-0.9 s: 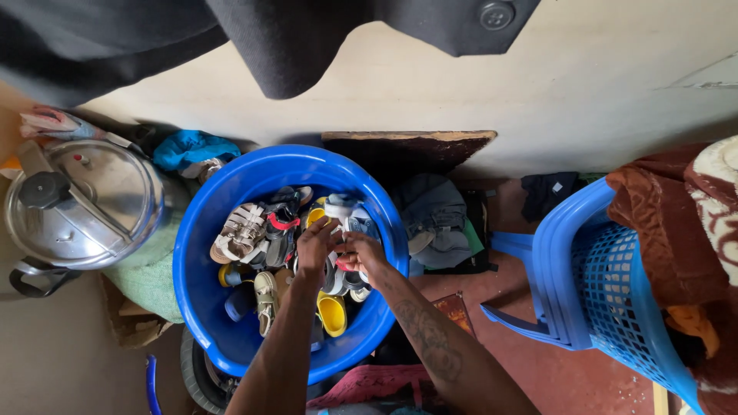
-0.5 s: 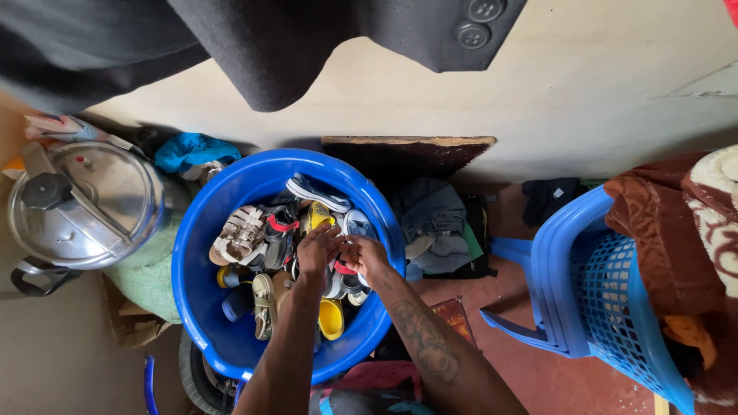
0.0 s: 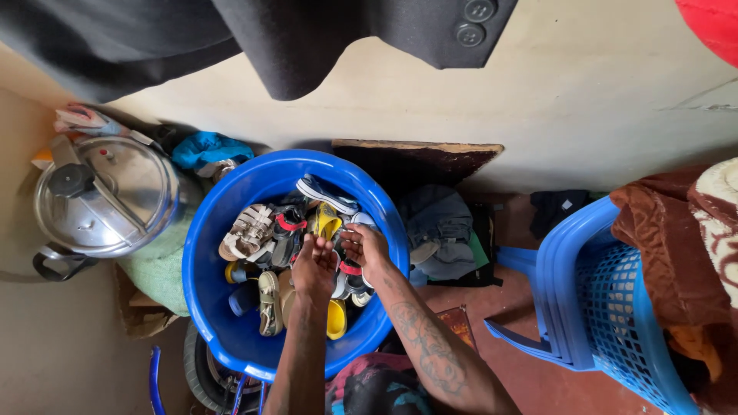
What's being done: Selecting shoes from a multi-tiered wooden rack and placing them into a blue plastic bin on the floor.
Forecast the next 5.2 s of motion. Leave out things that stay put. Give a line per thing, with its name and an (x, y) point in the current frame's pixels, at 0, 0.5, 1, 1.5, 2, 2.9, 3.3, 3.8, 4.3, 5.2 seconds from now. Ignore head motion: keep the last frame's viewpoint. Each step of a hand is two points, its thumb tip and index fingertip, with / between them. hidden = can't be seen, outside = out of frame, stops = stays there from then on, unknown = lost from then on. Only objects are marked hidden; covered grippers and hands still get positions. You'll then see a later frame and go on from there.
left hand: (307, 238)/(316, 238) (320, 252)/(325, 241) (310, 256)/(316, 248) (301, 254)/(297, 251) (237, 227)/(246, 221) (280, 216)/(294, 200) (308, 214)/(322, 201) (367, 231)/(381, 229) (418, 276)/(434, 276) (465, 351)/(480, 352)
right hand: (357, 226)/(347, 227) (359, 229)/(350, 230) (348, 234)/(340, 235) (322, 239)/(322, 242) (314, 196)/(304, 200) (374, 197)/(364, 217) (419, 220)/(408, 233) (473, 273)/(459, 282) (524, 335)/(508, 339) outside

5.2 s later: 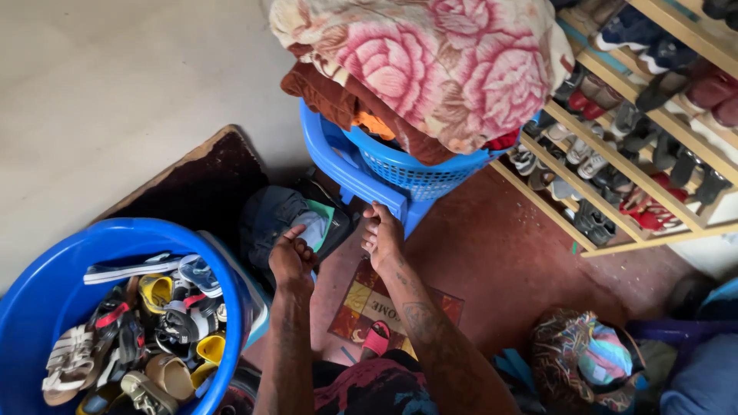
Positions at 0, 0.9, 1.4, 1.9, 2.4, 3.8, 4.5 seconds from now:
left hand: (291, 239)/(301, 229) (323, 204)/(335, 201) (340, 237)/(352, 234) (354, 255)/(367, 252) (396, 260)/(410, 264) (478, 240)/(484, 242) (496, 222)/(505, 226)
right hand: (375, 204)/(371, 217) (413, 224)/(401, 223) (418, 279)/(408, 276) (430, 309)/(420, 304) (482, 332)/(471, 326) (546, 315)/(536, 307) (553, 290)/(544, 283)

